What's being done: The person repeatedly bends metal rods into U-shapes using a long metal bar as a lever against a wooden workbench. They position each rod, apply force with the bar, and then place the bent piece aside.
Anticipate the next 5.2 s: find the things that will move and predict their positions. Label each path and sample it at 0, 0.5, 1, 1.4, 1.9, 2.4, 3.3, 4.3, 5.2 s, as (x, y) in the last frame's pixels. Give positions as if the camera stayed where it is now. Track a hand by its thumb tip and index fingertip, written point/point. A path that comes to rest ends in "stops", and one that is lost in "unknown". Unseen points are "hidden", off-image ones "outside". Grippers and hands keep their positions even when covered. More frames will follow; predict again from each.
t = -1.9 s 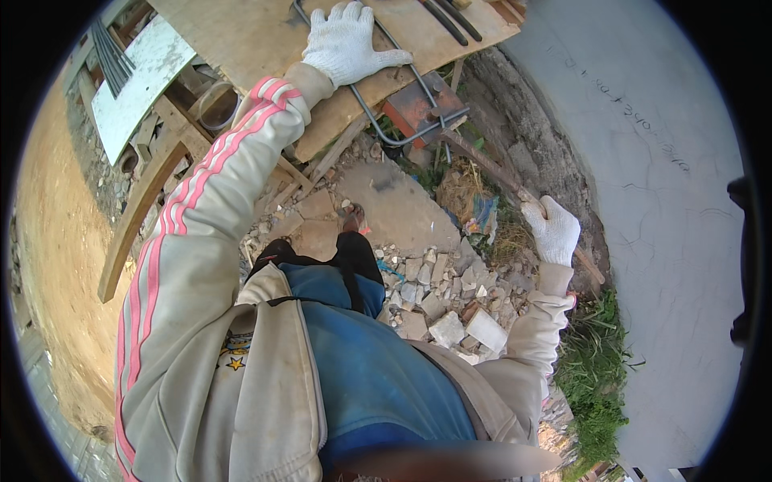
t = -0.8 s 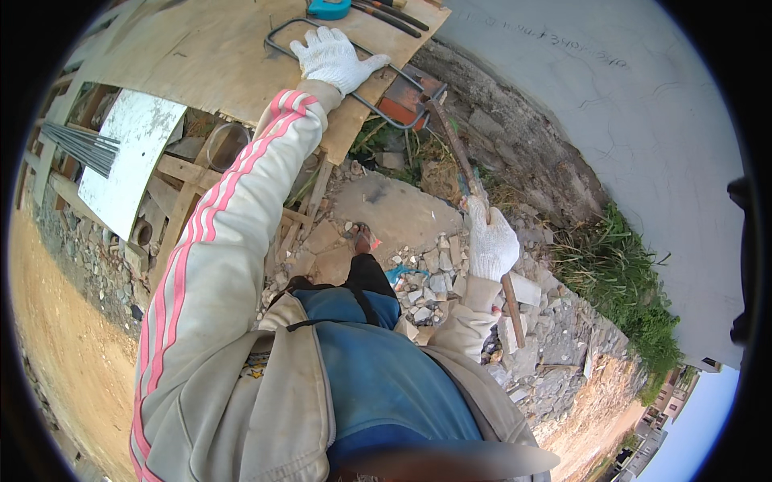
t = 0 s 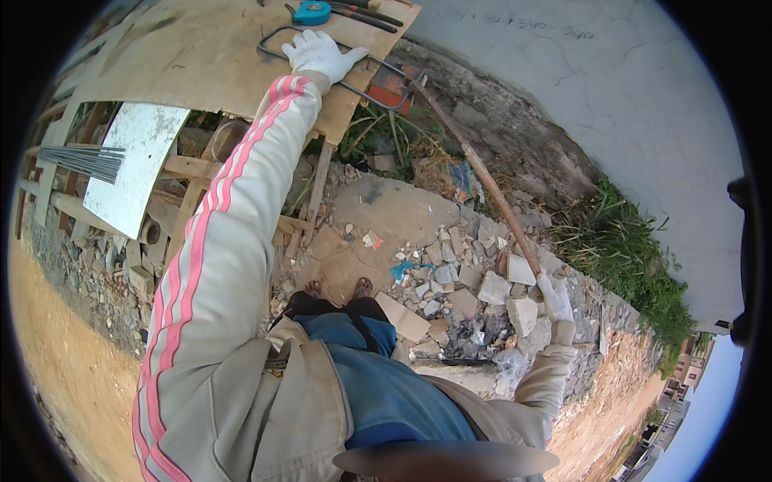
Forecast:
long rusty bending bar: (484, 176) (471, 190) (432, 209) (423, 213) (386, 214) (382, 212) (377, 208) (337, 207) (490, 191)
left hand: (363, 53)/(317, 37) (360, 57)/(317, 36) (368, 55)/(322, 35) (369, 55)/(327, 35) (364, 64)/(329, 36) (364, 65)/(330, 35) (364, 66)/(329, 36) (368, 67)/(331, 37) (303, 48)/(280, 39)
right hand: (539, 273)/(532, 288) (515, 297)/(511, 300) (435, 337)/(423, 352) (419, 340)/(403, 348) (368, 336)/(348, 353) (355, 329)/(337, 347) (343, 327)/(324, 341) (266, 306)/(254, 317) (372, 317)/(369, 319)

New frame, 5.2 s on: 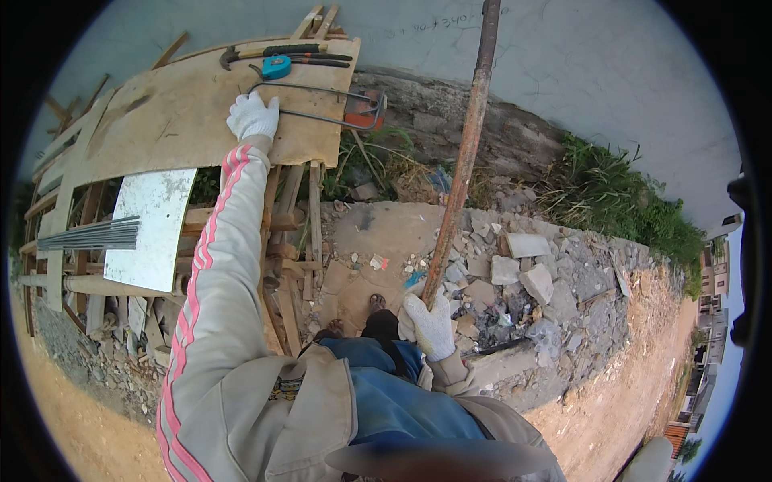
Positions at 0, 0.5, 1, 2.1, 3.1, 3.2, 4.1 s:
long rusty bending bar: (466, 163) (434, 126) (394, 94) (388, 96) (396, 97) (404, 95) (444, 111)
metal rod bent into a rectangular loop: (314, 105) (306, 115) (312, 113) (342, 170) (342, 168) (345, 166) (331, 168)
left hand: (276, 99)/(254, 97) (236, 109)/(226, 111) (241, 108)/(231, 112) (308, 245)/(293, 243) (293, 228)/(308, 234) (293, 226)/(310, 231) (279, 235)/(291, 239)
right hand: (407, 296)/(405, 300) (420, 130)/(420, 140) (381, 94)/(381, 97) (385, 107)/(391, 109) (388, 107)/(396, 111) (399, 104)/(409, 109) (455, 114)/(461, 117)

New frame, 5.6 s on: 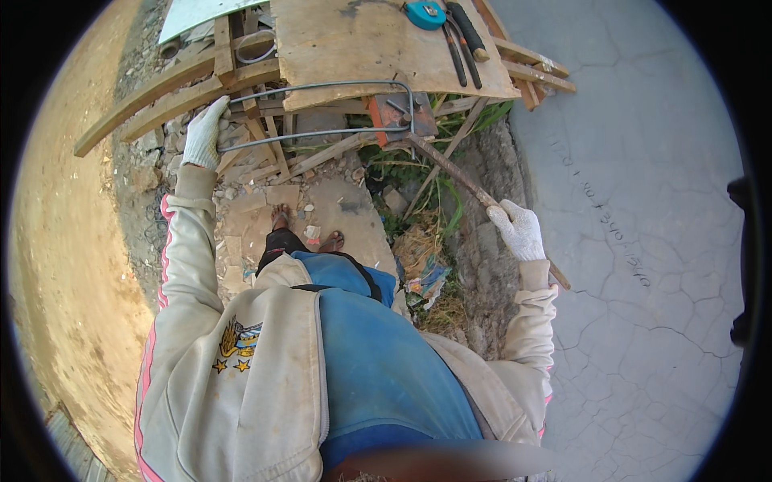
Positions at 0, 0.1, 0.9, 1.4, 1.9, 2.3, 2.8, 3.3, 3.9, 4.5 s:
long rusty bending bar: (486, 199) (487, 198) (485, 203) (476, 214) (434, 259) (380, 262) (386, 258) (347, 255) (273, 220) (278, 217)
left hand: (225, 98)/(227, 110) (226, 98)/(227, 112) (224, 97)/(224, 111) (226, 98)/(228, 114) (237, 108)/(238, 121) (254, 120)/(256, 134) (261, 110)/(262, 126) (266, 118)/(268, 131) (267, 126)/(268, 140) (270, 121)/(269, 137)
right hand: (489, 210)/(502, 219) (488, 208)/(502, 218) (507, 239)/(524, 245) (525, 279)/(531, 287) (418, 355)/(423, 363) (307, 345)/(312, 362) (320, 356)/(325, 356) (273, 347)/(271, 350) (196, 287)/(184, 292) (198, 292)/(190, 294)

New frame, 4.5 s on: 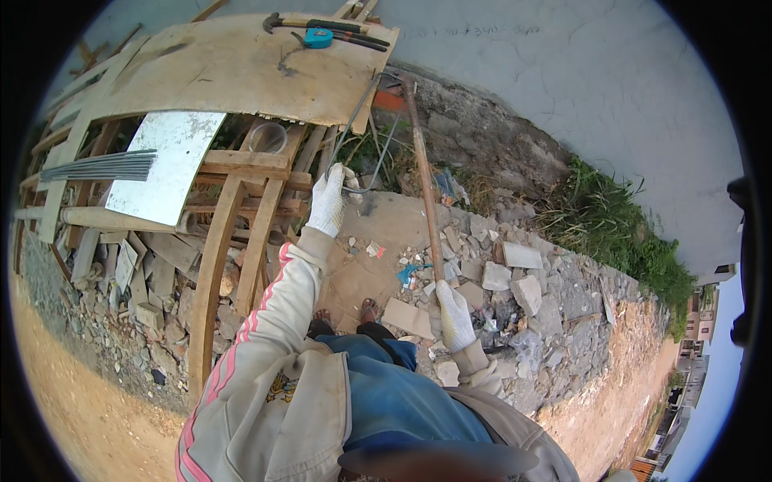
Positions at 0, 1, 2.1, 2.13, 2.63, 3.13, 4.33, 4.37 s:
long rusty bending bar: (426, 183) (363, 182) (473, 248) (470, 259) (406, 276) hidden hidden hidden
metal rod bent into a rectangular loop: (368, 133) (367, 135) (392, 232) (381, 248) (320, 378) hidden hidden hidden
left hand: (338, 166)/(349, 175) (347, 170)/(355, 177) (362, 263)/(363, 256) (356, 275)/(357, 270) (312, 370)/(320, 370) (313, 262)/(309, 256) (99, 188)/(97, 196) (97, 186)/(97, 195)
right hand: (442, 283)/(436, 298) (325, 274)/(316, 291) (469, 276)/(471, 269) (467, 277)/(468, 270) (447, 276)/(451, 273) (427, 270)/(432, 269) (404, 175)/(410, 179) (405, 174)/(411, 178)

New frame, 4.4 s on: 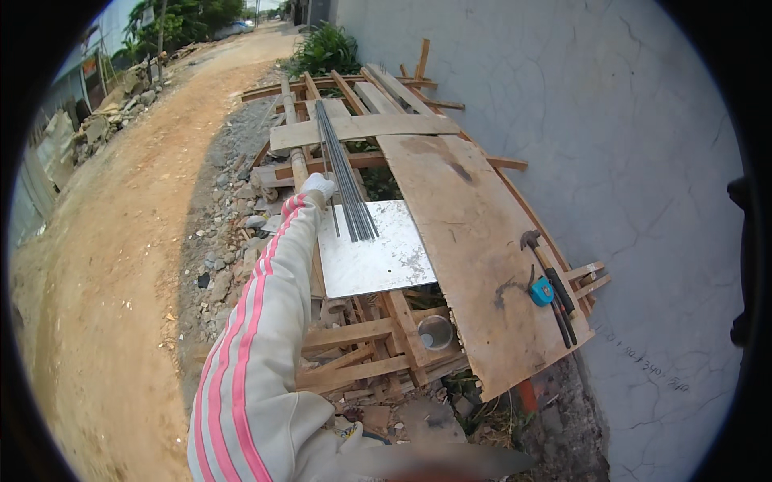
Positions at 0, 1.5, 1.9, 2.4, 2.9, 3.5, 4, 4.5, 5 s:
long rusty bending bar: hidden (569, 463) (567, 468) (571, 469) (570, 471) (589, 471) (570, 453) (579, 411) (582, 404)
thin steel rod: (328, 176) (548, 375) (545, 381) (544, 389) (540, 382) (535, 386) (538, 397) (534, 399) (539, 374)
left hand: (331, 181)/(325, 183) (556, 419)/(552, 420) (553, 429)/(547, 427) (550, 343)/(544, 332) (534, 332)/(529, 315) (534, 331)/(529, 308) (537, 338)/(528, 309) stops
right hand: (480, 439)/(480, 445) outside outside outside outside outside (571, 472)/(577, 475) (590, 423)/(598, 423) (590, 413)/(593, 413)

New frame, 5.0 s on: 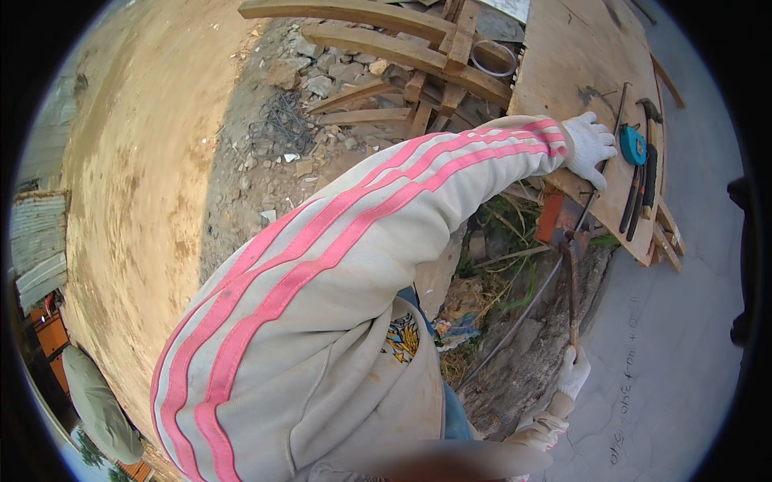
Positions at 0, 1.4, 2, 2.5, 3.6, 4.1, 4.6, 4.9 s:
long rusty bending bar: (574, 328) (560, 315) (558, 316) (537, 331) (493, 330) (486, 330) (464, 306) (460, 302)
thin steel rod: (569, 241) (549, 265) (548, 260) (531, 264) (530, 239) (524, 224) (517, 193) (530, 194)
left hand: (601, 190)/(608, 153) (505, 281)/(497, 286) (437, 391)/(418, 391) (386, 333)/(373, 340) (361, 209)/(364, 222) (371, 177)/(368, 193) (405, 120)/(399, 135) (408, 108)/(403, 123)
right hand: (572, 346)/(572, 353) (565, 381)/(563, 389) (561, 383)/(556, 392) (499, 401)/(497, 409) (421, 381)/(413, 395) (400, 375)/(391, 389) (369, 333)/(353, 348) (360, 322)/(346, 339)

